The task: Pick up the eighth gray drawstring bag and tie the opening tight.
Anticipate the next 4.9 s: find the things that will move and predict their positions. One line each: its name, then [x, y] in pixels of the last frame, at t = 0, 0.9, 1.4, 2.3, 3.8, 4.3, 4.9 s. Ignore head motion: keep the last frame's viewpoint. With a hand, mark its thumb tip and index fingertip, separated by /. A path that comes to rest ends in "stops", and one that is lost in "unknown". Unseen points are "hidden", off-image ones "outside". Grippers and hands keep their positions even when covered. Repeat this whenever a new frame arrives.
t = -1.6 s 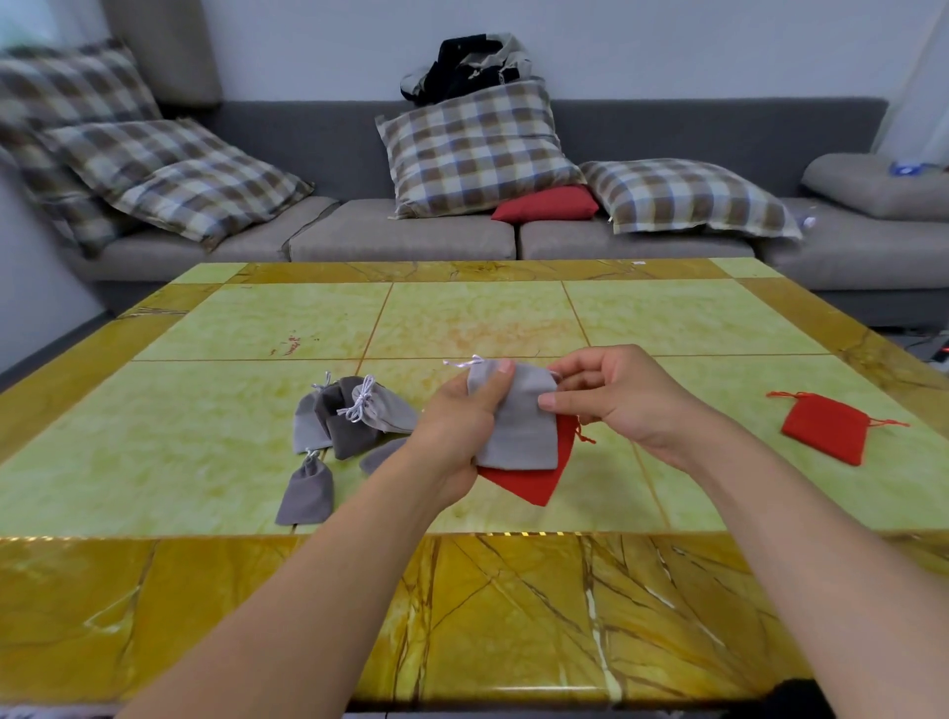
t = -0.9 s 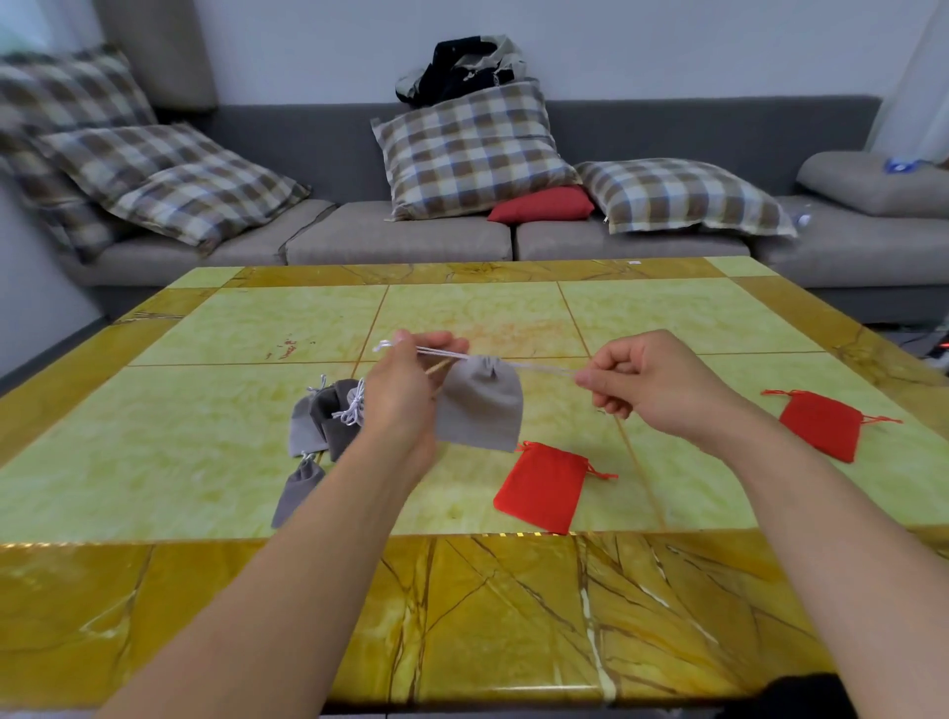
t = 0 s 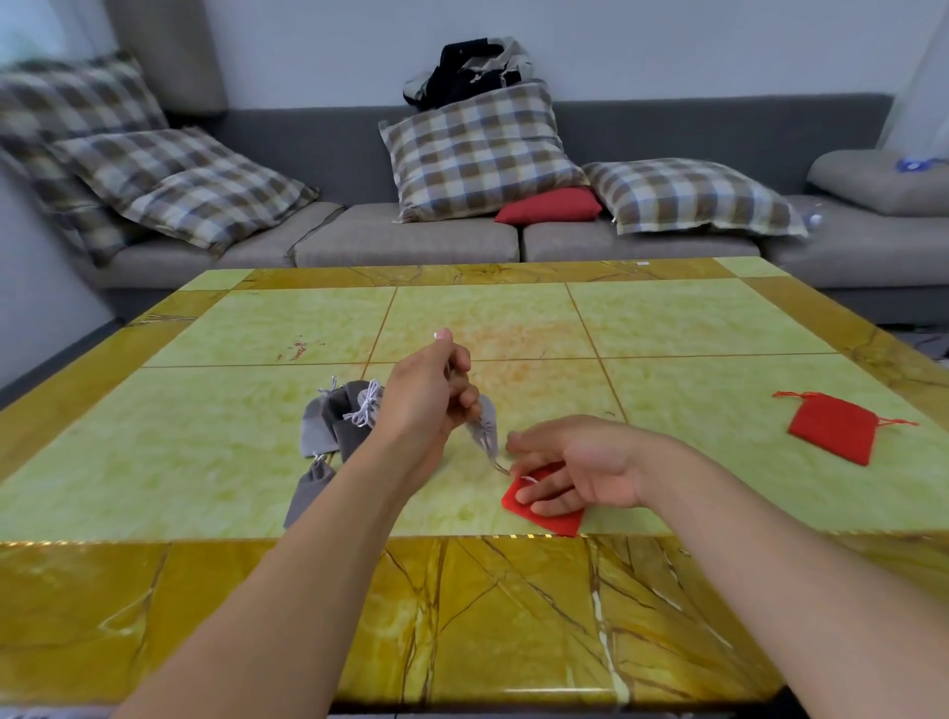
light gray drawstring bag: [483, 427] [542, 446] [548, 434] [530, 443] [512, 451] [516, 431] [491, 413]
red drawstring bag: [543, 501] [717, 421] stops
left hand: [448, 332]/[467, 368] [517, 405]/[508, 419] [518, 402]/[499, 450] [526, 354]/[544, 393] [531, 372]/[554, 395] [504, 374]/[521, 385] [501, 362]/[513, 372]
right hand: [505, 448]/[509, 462] [529, 414]/[543, 439] [546, 375]/[527, 405] [552, 358]/[574, 380] [542, 359]/[554, 395] [539, 383]/[538, 404] [539, 384]/[549, 403]

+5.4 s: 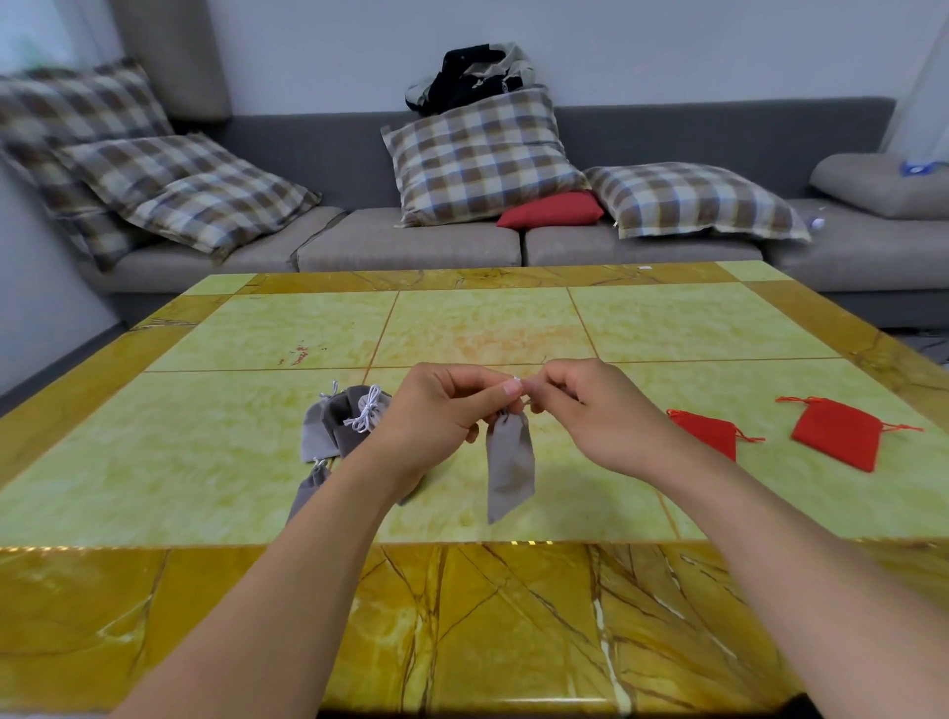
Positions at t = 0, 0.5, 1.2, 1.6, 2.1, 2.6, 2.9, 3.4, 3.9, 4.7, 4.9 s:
light gray drawstring bag: [510, 465] [514, 486] [536, 502] [557, 489] [540, 494] [558, 466] [535, 472] [520, 467] [524, 464] [525, 473] [536, 471]
left hand: [516, 386]/[522, 399] [521, 413]/[534, 431] [524, 421]/[535, 444] [537, 411]/[541, 428] [544, 436]/[542, 439] [535, 399]/[529, 362] [518, 396]/[525, 396] [513, 380]/[518, 389] [520, 382]/[516, 384] [523, 387]/[518, 380] [520, 395]/[524, 389]
right hand: [523, 379]/[539, 415] [518, 411]/[523, 418] [534, 426]/[536, 424] [541, 407]/[545, 413] [551, 433]/[566, 443] [536, 405]/[533, 406] [524, 403]/[517, 410] [526, 405]/[526, 402] [523, 396]/[506, 408] [520, 371]/[501, 403] [528, 379]/[508, 405]

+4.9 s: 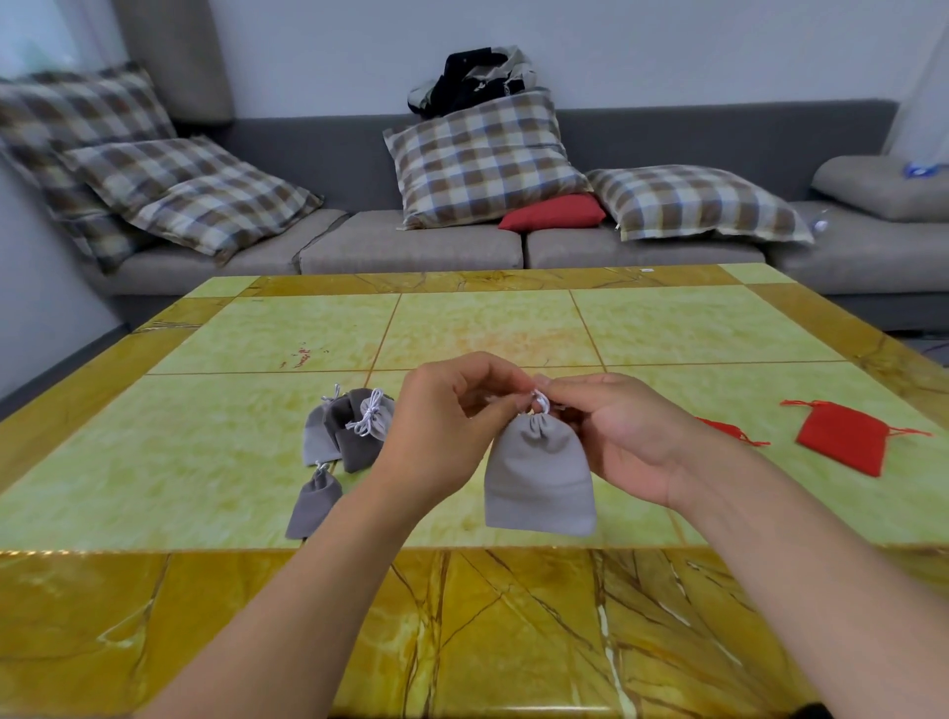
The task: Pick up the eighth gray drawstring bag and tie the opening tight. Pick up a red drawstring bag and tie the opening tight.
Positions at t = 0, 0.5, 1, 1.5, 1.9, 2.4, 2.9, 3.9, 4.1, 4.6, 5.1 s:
light gray drawstring bag: [540, 476] [561, 500] [539, 468] [516, 401] [529, 391] [510, 398] [393, 419] [370, 438] stops
red drawstring bag: [722, 430] [722, 430] [722, 430] [722, 430] [722, 430] [722, 430] [722, 430] [514, 417] [518, 410] [543, 402] [557, 429]
left hand: [524, 399]/[528, 393] [543, 431]/[547, 435] [508, 390]/[511, 396] [472, 350]/[480, 360] [507, 366]/[509, 371] [552, 401]/[492, 317] [399, 420]/[352, 366] [499, 371]/[510, 369] [504, 363]/[510, 352] [454, 356]/[490, 350] [448, 334]/[484, 362]
right hand: [531, 383]/[512, 409] [533, 416]/[533, 433] [547, 391]/[544, 409] [570, 353]/[563, 372] [575, 327]/[568, 358] [550, 337]/[547, 370] [607, 427]/[638, 400] [546, 391]/[526, 386] [560, 377]/[553, 408] [593, 329]/[619, 356] [611, 335]/[641, 359]

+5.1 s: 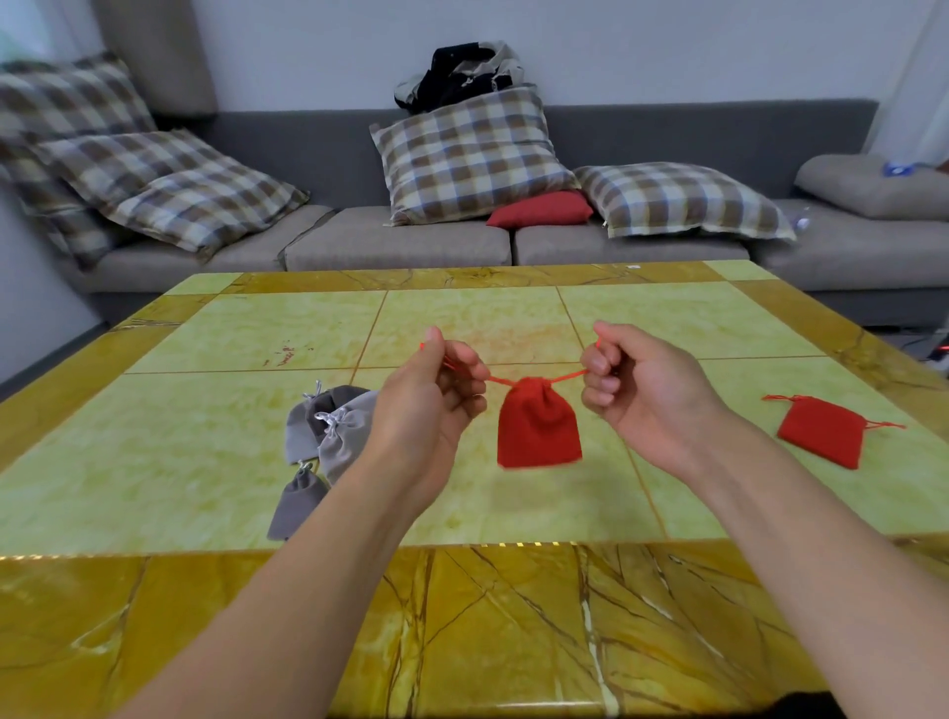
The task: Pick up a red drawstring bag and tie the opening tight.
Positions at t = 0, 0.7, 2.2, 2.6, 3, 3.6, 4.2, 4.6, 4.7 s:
red drawstring bag: [537, 426] [523, 425] [499, 454] [509, 472] [497, 456] [487, 465] [509, 425] [512, 440] [513, 398]
left hand: [431, 331]/[466, 359] [463, 347]/[487, 346] [498, 372]/[515, 381] [497, 389]/[498, 380] [494, 415]/[492, 393] [497, 382]/[510, 360] [460, 369]/[463, 403] [480, 367]/[463, 407] [474, 354]/[474, 397]
right hand: [594, 331]/[624, 355] [537, 350]/[546, 298] [499, 422]/[503, 425] [508, 417]/[501, 408] [493, 430]/[502, 393] [506, 378]/[495, 398] [550, 349]/[556, 395] [543, 350]/[549, 391] [559, 322]/[555, 367]

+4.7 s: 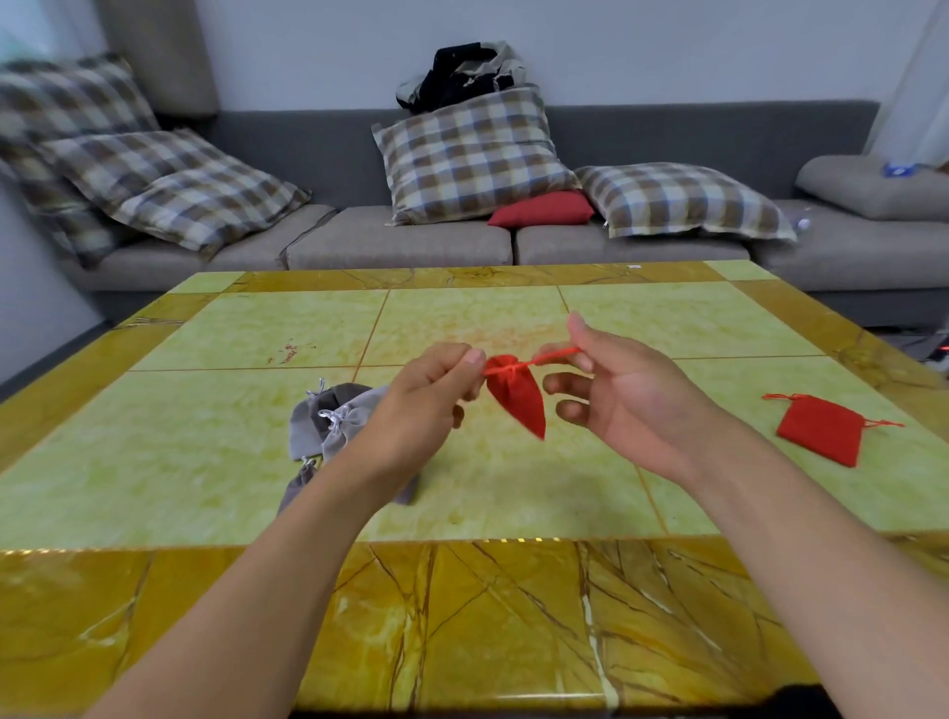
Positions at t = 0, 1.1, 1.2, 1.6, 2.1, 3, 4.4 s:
red drawstring bag: [516, 393] [501, 437] [505, 442] [491, 447] [493, 481] [504, 449] [524, 442]
left hand: [477, 351]/[477, 393] [496, 365]/[517, 374] [501, 373]/[520, 377] [494, 378]/[514, 386] [513, 411]/[523, 423] [495, 388]/[493, 362] [507, 379]/[515, 367]
right hand: [561, 320]/[557, 364] [551, 386]/[536, 394] [537, 412]/[513, 406] [530, 387]/[529, 398] [521, 411]/[512, 415] [543, 379]/[534, 373] [512, 392]/[510, 392]

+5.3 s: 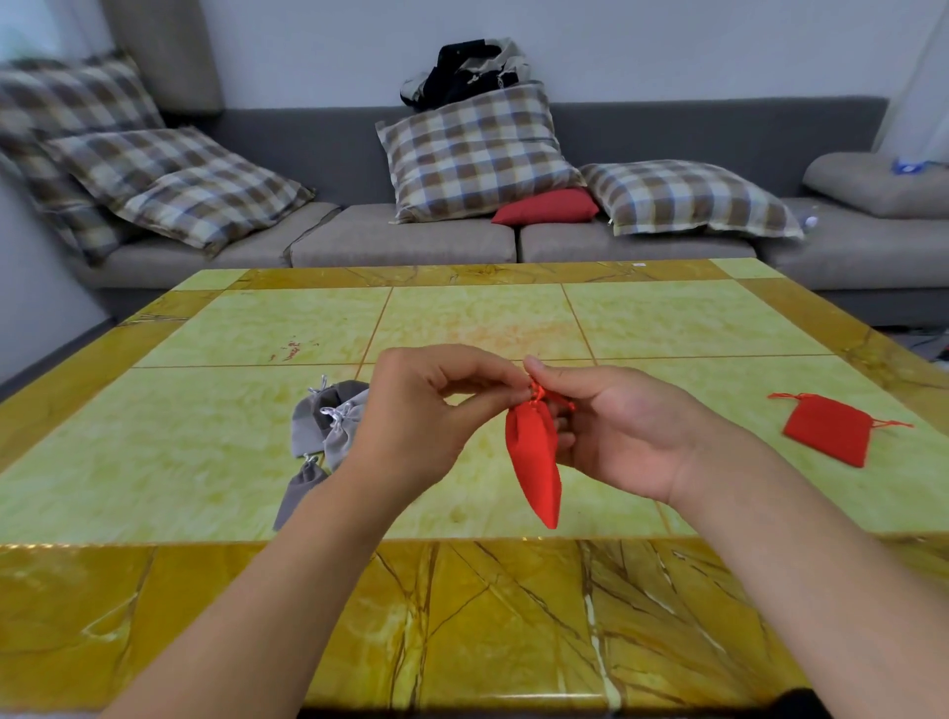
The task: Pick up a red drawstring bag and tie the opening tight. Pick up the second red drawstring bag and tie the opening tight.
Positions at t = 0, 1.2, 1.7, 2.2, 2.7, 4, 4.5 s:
red drawstring bag: [534, 457] [507, 422] [501, 439] [467, 455] stops
red drawstring bag: [827, 428] [827, 428] [827, 428] [662, 420] [506, 379] [503, 385] [525, 382]
left hand: [519, 393]/[522, 378] [484, 348]/[492, 367] [479, 376]/[483, 386] [549, 460]/[554, 413] [505, 338]/[515, 348] [442, 325]/[451, 324] [435, 322]/[434, 327]
right hand: [515, 372]/[512, 393] [533, 363]/[529, 381] [584, 380]/[591, 386] [663, 438]/[667, 438] [517, 366]/[492, 363] [581, 312]/[524, 332] [615, 285]/[616, 340]

